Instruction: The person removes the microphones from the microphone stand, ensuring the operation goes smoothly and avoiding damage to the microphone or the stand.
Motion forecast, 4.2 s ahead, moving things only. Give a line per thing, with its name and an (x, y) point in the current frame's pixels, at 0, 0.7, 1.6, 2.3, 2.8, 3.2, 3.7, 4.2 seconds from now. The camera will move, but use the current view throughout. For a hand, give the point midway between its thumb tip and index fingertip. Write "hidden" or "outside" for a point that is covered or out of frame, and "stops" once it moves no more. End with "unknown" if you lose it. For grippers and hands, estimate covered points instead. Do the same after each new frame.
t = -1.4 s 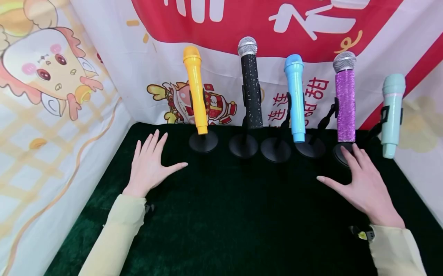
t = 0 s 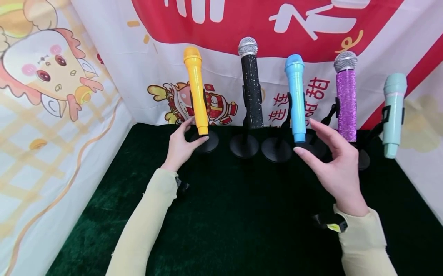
yellow microphone: (197, 90) (197, 90) (217, 110) (242, 129) (246, 132) (246, 132) (251, 136) (255, 138)
black microphone stand with round base: (204, 136) (204, 136) (217, 150) (238, 166) (241, 166) (241, 166) (244, 168) (246, 169)
left hand: (198, 127) (200, 119) (216, 137) (237, 153) (240, 155) (240, 154) (244, 156) (246, 160)
right hand: (299, 135) (270, 132) (264, 136) (263, 138) (258, 140) (254, 132) (250, 125) (253, 126)

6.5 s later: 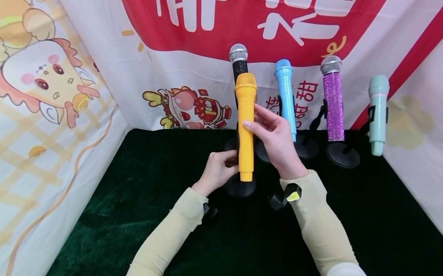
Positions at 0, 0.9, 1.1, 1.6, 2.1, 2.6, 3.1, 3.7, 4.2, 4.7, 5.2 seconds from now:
yellow microphone: (246, 127) (246, 120) (245, 122) (247, 124) (246, 124) (246, 124) (246, 124) (246, 122) (246, 119) (247, 117) (247, 114)
right hand: (244, 111) (245, 103) (244, 104) (245, 109) (244, 120) (244, 126) (244, 124) (244, 120) (244, 117) (245, 112) (246, 107)

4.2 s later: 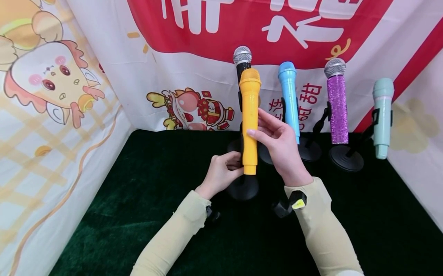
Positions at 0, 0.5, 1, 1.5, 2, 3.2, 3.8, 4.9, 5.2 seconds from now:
right hand: (248, 119) (249, 114) (250, 109) (250, 106) (249, 106) (246, 124) (246, 122) (246, 119) (246, 117)

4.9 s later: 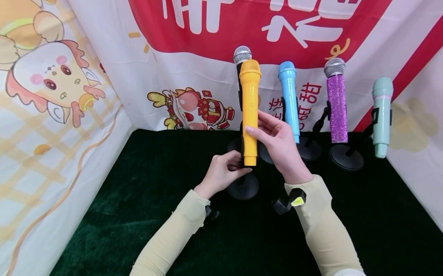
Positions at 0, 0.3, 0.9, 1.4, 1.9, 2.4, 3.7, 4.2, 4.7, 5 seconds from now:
yellow microphone: (250, 113) (250, 112) (250, 109) (251, 107) (250, 105) (250, 102) (285, 77) (290, 85) (302, 94) (310, 97)
right hand: (246, 118) (246, 116) (247, 113) (248, 111) (247, 107) (247, 104) (277, 85) (283, 92) (296, 102) (302, 107)

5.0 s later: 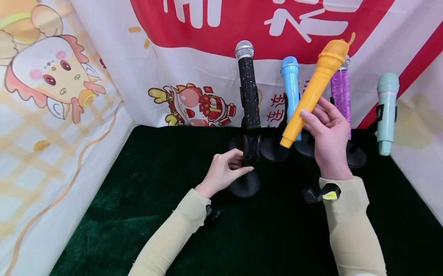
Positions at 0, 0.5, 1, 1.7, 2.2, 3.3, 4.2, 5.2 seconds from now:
yellow microphone: (314, 94) (321, 103) (332, 112) (360, 119) (377, 125) (410, 147) (392, 191) (386, 202)
right hand: (304, 103) (314, 112) (326, 122) (352, 130) (367, 137) (402, 154) (393, 190) (389, 195)

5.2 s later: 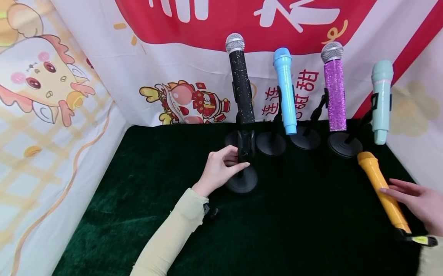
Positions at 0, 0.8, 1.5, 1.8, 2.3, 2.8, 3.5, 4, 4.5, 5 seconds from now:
right hand: (386, 184) (383, 186) (386, 169) (385, 160) (349, 149) (278, 153) (244, 141) (238, 137) stops

